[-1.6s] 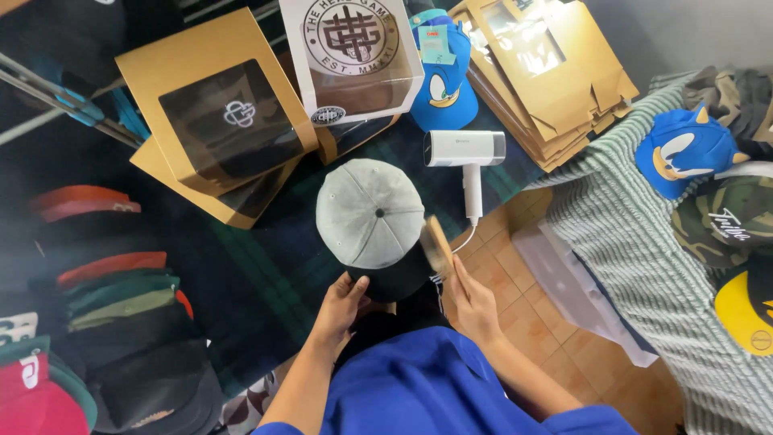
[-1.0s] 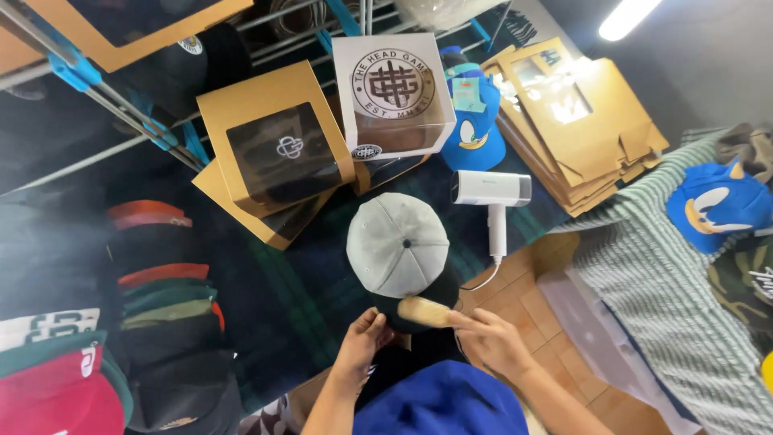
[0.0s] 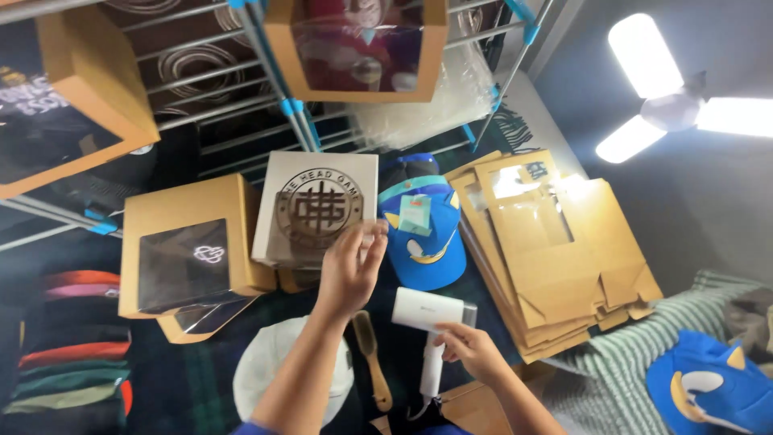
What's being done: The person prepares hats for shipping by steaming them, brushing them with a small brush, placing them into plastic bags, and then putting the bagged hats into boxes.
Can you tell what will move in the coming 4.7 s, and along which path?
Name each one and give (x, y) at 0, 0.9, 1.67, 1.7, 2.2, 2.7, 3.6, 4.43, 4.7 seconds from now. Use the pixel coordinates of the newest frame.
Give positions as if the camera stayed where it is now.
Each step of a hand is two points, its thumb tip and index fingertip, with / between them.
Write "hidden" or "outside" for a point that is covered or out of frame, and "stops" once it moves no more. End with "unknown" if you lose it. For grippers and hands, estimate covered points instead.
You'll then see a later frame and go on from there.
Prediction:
clear plastic bag: hidden (441, 85) (400, 104) (402, 105) (396, 183) (255, 388) (258, 430) (314, 371) (341, 344)
left hand: (381, 239)/(386, 228) (415, 123)/(405, 119) (399, 153)/(406, 151) (397, 153)/(405, 152) (335, 252)/(336, 251) outside/(144, 421) outside outside outside/(282, 392)
right hand: (446, 335)/(433, 329) (500, 285)/(486, 280) (444, 130)/(458, 104) (445, 129)/(459, 104) (456, 163)/(463, 126) (394, 354)/(382, 340) outside/(304, 425) outside/(306, 423) outside/(308, 410)

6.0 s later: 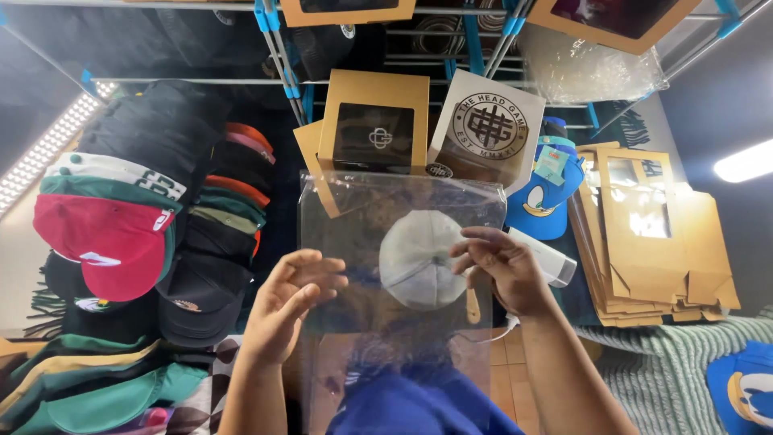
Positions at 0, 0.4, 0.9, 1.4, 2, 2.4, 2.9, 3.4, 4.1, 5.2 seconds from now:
clear plastic bag: (399, 296) (343, 281) (260, 278) (301, 253) (293, 251) (341, 247) (343, 253) (352, 267) (361, 245) (385, 305)
left hand: (316, 286)/(318, 260) (268, 249)/(270, 254) (268, 340)/(257, 334) (254, 277)/(221, 308) (304, 295)/(282, 321) (322, 301)/(299, 321) (250, 312)/(226, 321) (195, 291)/(184, 285) (206, 243)/(209, 240) (262, 288)/(266, 271)
right hand: (475, 251)/(463, 233) (457, 243)/(481, 209) (307, 336)/(310, 299) (379, 307)/(370, 312) (384, 295)/(428, 222) (395, 291)/(384, 283) (453, 251)/(446, 252) (502, 241)/(496, 239) (513, 245)/(513, 236) (567, 256)/(556, 260)

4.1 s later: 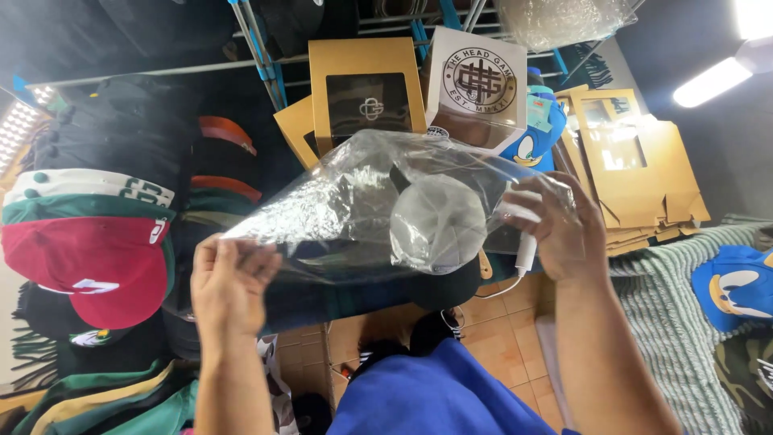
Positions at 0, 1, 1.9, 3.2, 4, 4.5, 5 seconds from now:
clear plastic bag: (393, 211) (417, 270) (193, 206) (347, 235) (406, 166) (500, 155) (477, 183)
left hand: (223, 240)/(226, 237) (284, 279)/(283, 263) (139, 406)/(142, 393) (367, 326)/(354, 298) (458, 198)/(380, 141) (524, 218)/(485, 156) (514, 231)/(457, 183)
right hand: (543, 184)/(541, 176) (584, 189)/(574, 195) (325, 308)/(309, 291) (316, 331)/(307, 337) (576, 130)/(567, 126) (557, 92)/(545, 87) (524, 107)/(527, 77)

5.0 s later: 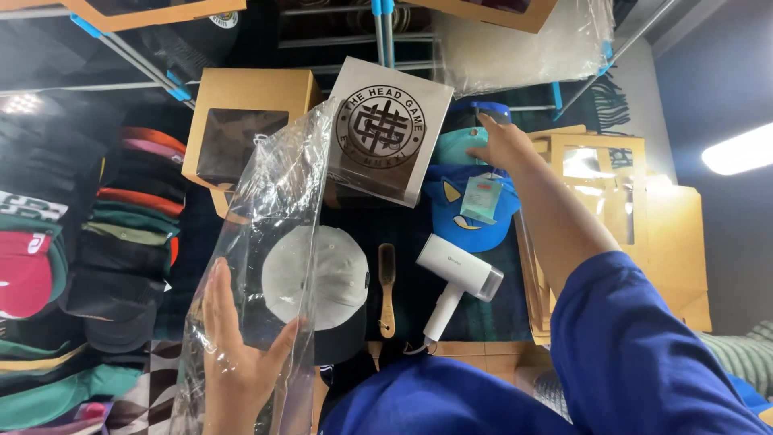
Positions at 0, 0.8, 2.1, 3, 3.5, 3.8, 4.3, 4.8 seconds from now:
clear plastic bag: (260, 266) (228, 275) outside (83, 344) (73, 233) (32, 222) (21, 205) outside
teal LA cap: (465, 145) (539, 114) (380, 127) (421, 237) (344, 276) (338, 391) (246, 295) (215, 288)
left hand: (299, 325)/(222, 267) (286, 316)/(193, 262) (114, 307)/outside (67, 376)/(70, 330) (145, 247)/(78, 210) (167, 285)/(101, 239) (112, 270)/(75, 229) outside
right hand: (466, 151)/(481, 115) (535, 149)/(560, 137) (430, 179)/(430, 180) (394, 240)/(373, 232) (361, 280)/(337, 273) (346, 313)/(324, 305) (313, 263)/(299, 268) (283, 254)/(275, 266)

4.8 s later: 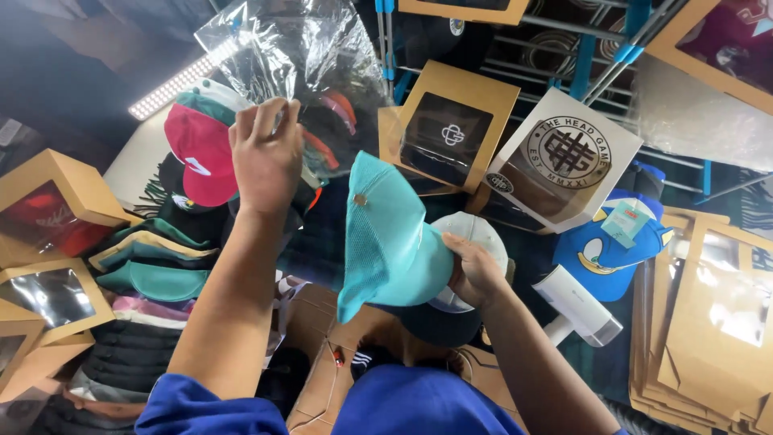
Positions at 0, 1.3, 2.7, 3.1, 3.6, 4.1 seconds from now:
clear plastic bag: (302, 79) (266, 110) (429, 216) (467, 268) (476, 262) (444, 287)
teal LA cap: (389, 239) (354, 160) (418, 165) (475, 208) (480, 218) (467, 224)
left hand: (291, 123)/(296, 110) (312, 222)/(336, 201) (358, 274)/(350, 246) (394, 295)/(386, 260) (423, 326)/(410, 290) (353, 315)/(389, 294)
right hand: (448, 233)/(435, 241) (402, 234)/(393, 230) (437, 232)/(448, 225) (486, 277)/(492, 275) (491, 292)/(491, 293) (489, 299)/(494, 289)

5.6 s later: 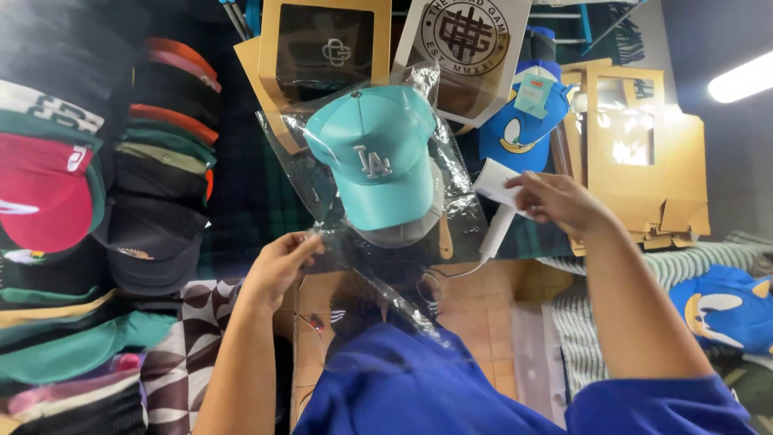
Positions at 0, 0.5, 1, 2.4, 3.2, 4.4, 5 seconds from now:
clear plastic bag: (380, 199) (382, 210) (384, 200) (265, 238) (255, 198) (427, 144) (384, 174)
teal LA cap: (374, 151) (379, 151) (380, 159) (277, 232) (289, 211) (442, 143) (410, 163)
left hand: (318, 237)/(314, 236) (307, 240)/(299, 238) (284, 261)/(292, 255) (265, 271)/(260, 268) (248, 281)/(258, 235) (392, 245)/(367, 205) (213, 300)/(312, 231)
right hand: (523, 176)/(508, 189) (470, 192)/(468, 193) (485, 164)/(469, 170) (335, 280)/(344, 276) (363, 232)/(357, 203) (526, 128)/(534, 103) (461, 159)/(458, 149)

